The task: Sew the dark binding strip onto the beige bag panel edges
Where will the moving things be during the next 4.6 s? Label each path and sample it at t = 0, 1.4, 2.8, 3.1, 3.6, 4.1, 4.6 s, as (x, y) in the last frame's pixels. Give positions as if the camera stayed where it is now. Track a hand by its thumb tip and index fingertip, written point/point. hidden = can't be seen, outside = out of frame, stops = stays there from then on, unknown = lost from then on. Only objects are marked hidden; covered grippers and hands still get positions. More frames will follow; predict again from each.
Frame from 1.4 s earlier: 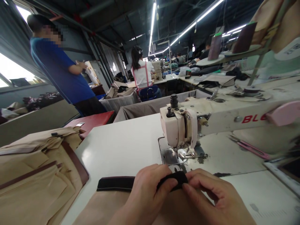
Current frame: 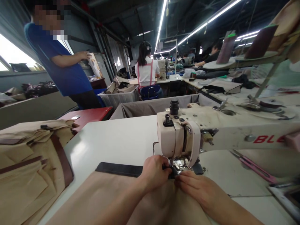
beige bag panel with dark binding: (129, 203) (125, 212) outside outside (128, 202) (126, 177) (129, 163)
left hand: (168, 171)/(168, 173) (136, 178)/(137, 159) outside outside (165, 184)/(168, 165) (161, 161)/(162, 157) (156, 146)/(158, 136)

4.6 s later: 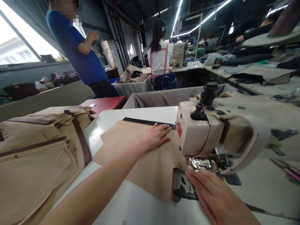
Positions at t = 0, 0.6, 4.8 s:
beige bag panel with dark binding: (141, 153) (151, 213) (151, 194)
left hand: (170, 139)/(172, 129) outside/(197, 216) outside/(208, 199)
right hand: (201, 191)/(187, 174) outside unknown

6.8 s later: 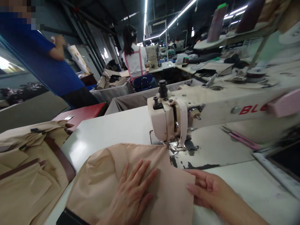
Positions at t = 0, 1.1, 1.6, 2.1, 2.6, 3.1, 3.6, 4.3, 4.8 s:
beige bag panel with dark binding: (129, 187) (128, 181) (128, 178) (124, 185) (120, 185) (124, 171) (123, 158) (127, 146) (128, 146)
left hand: (147, 194)/(157, 174) (164, 155)/(165, 159) (165, 143)/(162, 141) (188, 218)/(174, 174) (179, 196)/(179, 182) (174, 179)/(176, 171) (170, 157)/(171, 155) (169, 156)/(173, 157) (169, 158)/(172, 158)

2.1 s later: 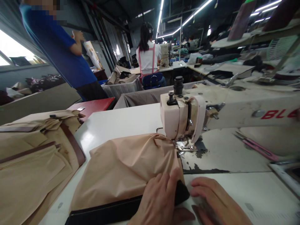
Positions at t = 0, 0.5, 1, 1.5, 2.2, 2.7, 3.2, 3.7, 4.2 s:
beige bag panel with dark binding: (129, 175) (126, 174) (130, 162) (130, 150) (134, 140) stops
left hand: (190, 215)/(179, 171) (182, 193)/(183, 180) (179, 177)/(181, 169) (176, 155)/(177, 154) (175, 153)/(179, 155) (175, 155)/(178, 156) (176, 154)/(179, 157) stops

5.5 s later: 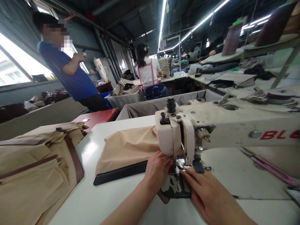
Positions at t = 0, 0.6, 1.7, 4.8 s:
beige bag panel with dark binding: (131, 154) (131, 154) (127, 215) outside
left hand: (171, 161)/(173, 167) (171, 164)/(172, 165) (154, 196)/(161, 182) (162, 218)/(153, 221)
right hand: (195, 188)/(181, 174) (194, 188)/(180, 174) (173, 214)/(168, 190) outside/(171, 209)

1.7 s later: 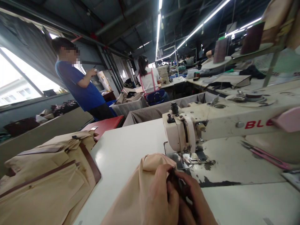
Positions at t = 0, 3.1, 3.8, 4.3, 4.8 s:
beige bag panel with dark binding: (148, 197) (135, 221) (149, 192) (150, 186) (149, 184)
left hand: (167, 181)/(172, 170) (176, 191)/(169, 195) (178, 163)/(179, 164) (179, 161)/(179, 161) (178, 161)/(180, 160)
right hand: (185, 194)/(179, 176) (191, 202)/(183, 188) (192, 174)/(186, 178) (194, 170)/(186, 175) (195, 168)/(186, 173)

